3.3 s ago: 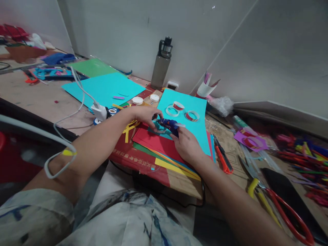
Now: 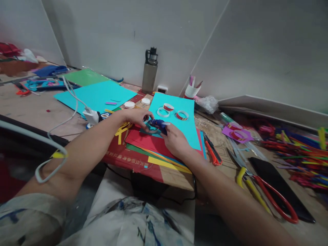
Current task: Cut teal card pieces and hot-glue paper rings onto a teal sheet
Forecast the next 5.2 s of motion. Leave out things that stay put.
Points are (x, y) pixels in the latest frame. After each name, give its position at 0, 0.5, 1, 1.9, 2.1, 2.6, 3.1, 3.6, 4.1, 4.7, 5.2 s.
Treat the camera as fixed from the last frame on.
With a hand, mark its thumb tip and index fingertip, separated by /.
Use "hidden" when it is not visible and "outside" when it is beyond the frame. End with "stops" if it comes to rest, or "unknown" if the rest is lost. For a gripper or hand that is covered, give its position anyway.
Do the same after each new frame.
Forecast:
blue hot glue gun: (160, 126) (166, 127) (162, 126) (167, 126) (168, 127) (172, 124) (166, 127) (167, 123) (163, 125) (161, 124) (160, 123)
right hand: (162, 132)/(160, 127) (167, 135)/(166, 130) (163, 133)/(162, 128) (168, 133)/(167, 129) (169, 135)/(167, 131) (172, 132)/(171, 128) (168, 134)/(166, 129) (169, 132)/(168, 128) (170, 134)/(166, 130) (168, 133)/(166, 130) (167, 130)/(166, 127)

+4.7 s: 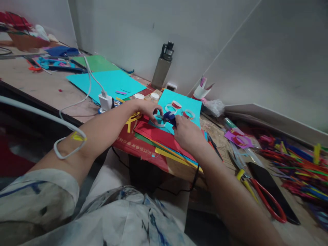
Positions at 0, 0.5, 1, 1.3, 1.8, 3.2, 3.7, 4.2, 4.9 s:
blue hot glue gun: (170, 118) (169, 117) (170, 117) (169, 118) (169, 118) (172, 119) (177, 119) (187, 114) (192, 105)
left hand: (154, 124)/(162, 116) (155, 124)/(161, 116) (155, 124)/(162, 116) (154, 124)/(161, 116) (154, 124)/(162, 116) (155, 124)/(162, 116) (156, 124)/(162, 115) (166, 106)/(156, 109) (190, 131)/(180, 132)
right hand: (176, 127)/(174, 124) (175, 125)/(175, 122) (176, 126)/(175, 123) (176, 127)/(174, 124) (176, 127)/(174, 123) (175, 127)/(174, 126) (178, 127)/(177, 124) (182, 121)/(181, 119) (188, 107)/(184, 112)

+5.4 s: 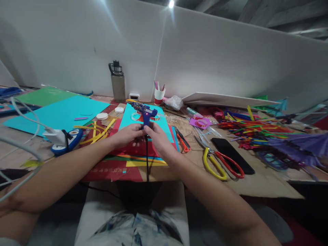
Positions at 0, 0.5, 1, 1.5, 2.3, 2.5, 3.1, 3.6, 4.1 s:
blue hot glue gun: (147, 113) (142, 110) (143, 110) stops
scissors with red and yellow handles: (212, 154) (212, 153) (210, 142) (185, 122) (195, 119) (212, 112) (203, 131) (192, 155) (188, 156)
right hand: (144, 125)/(144, 123) (213, 160)/(213, 157) (208, 149)/(211, 140) (186, 126)/(188, 125) (192, 123)/(195, 121) (208, 116)/(212, 115) unknown

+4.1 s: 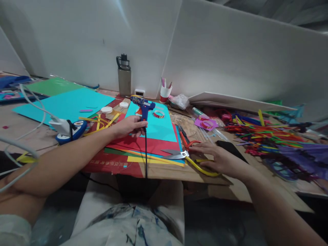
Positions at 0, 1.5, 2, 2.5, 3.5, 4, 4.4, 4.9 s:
black smartphone: (232, 152) (236, 157) (237, 157) (238, 159) (238, 158) (235, 157) (231, 156) (226, 154)
right hand: (198, 162)/(188, 149) (236, 157)/(236, 159) (243, 161)/(238, 157) (241, 152)/(241, 157) (242, 152)/(240, 160) unknown

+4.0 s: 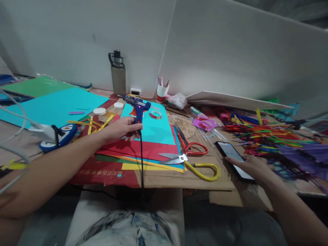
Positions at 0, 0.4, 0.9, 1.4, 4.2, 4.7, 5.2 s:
blue hot glue gun: (139, 106) (140, 106) (144, 107) (147, 111) (149, 129) stops

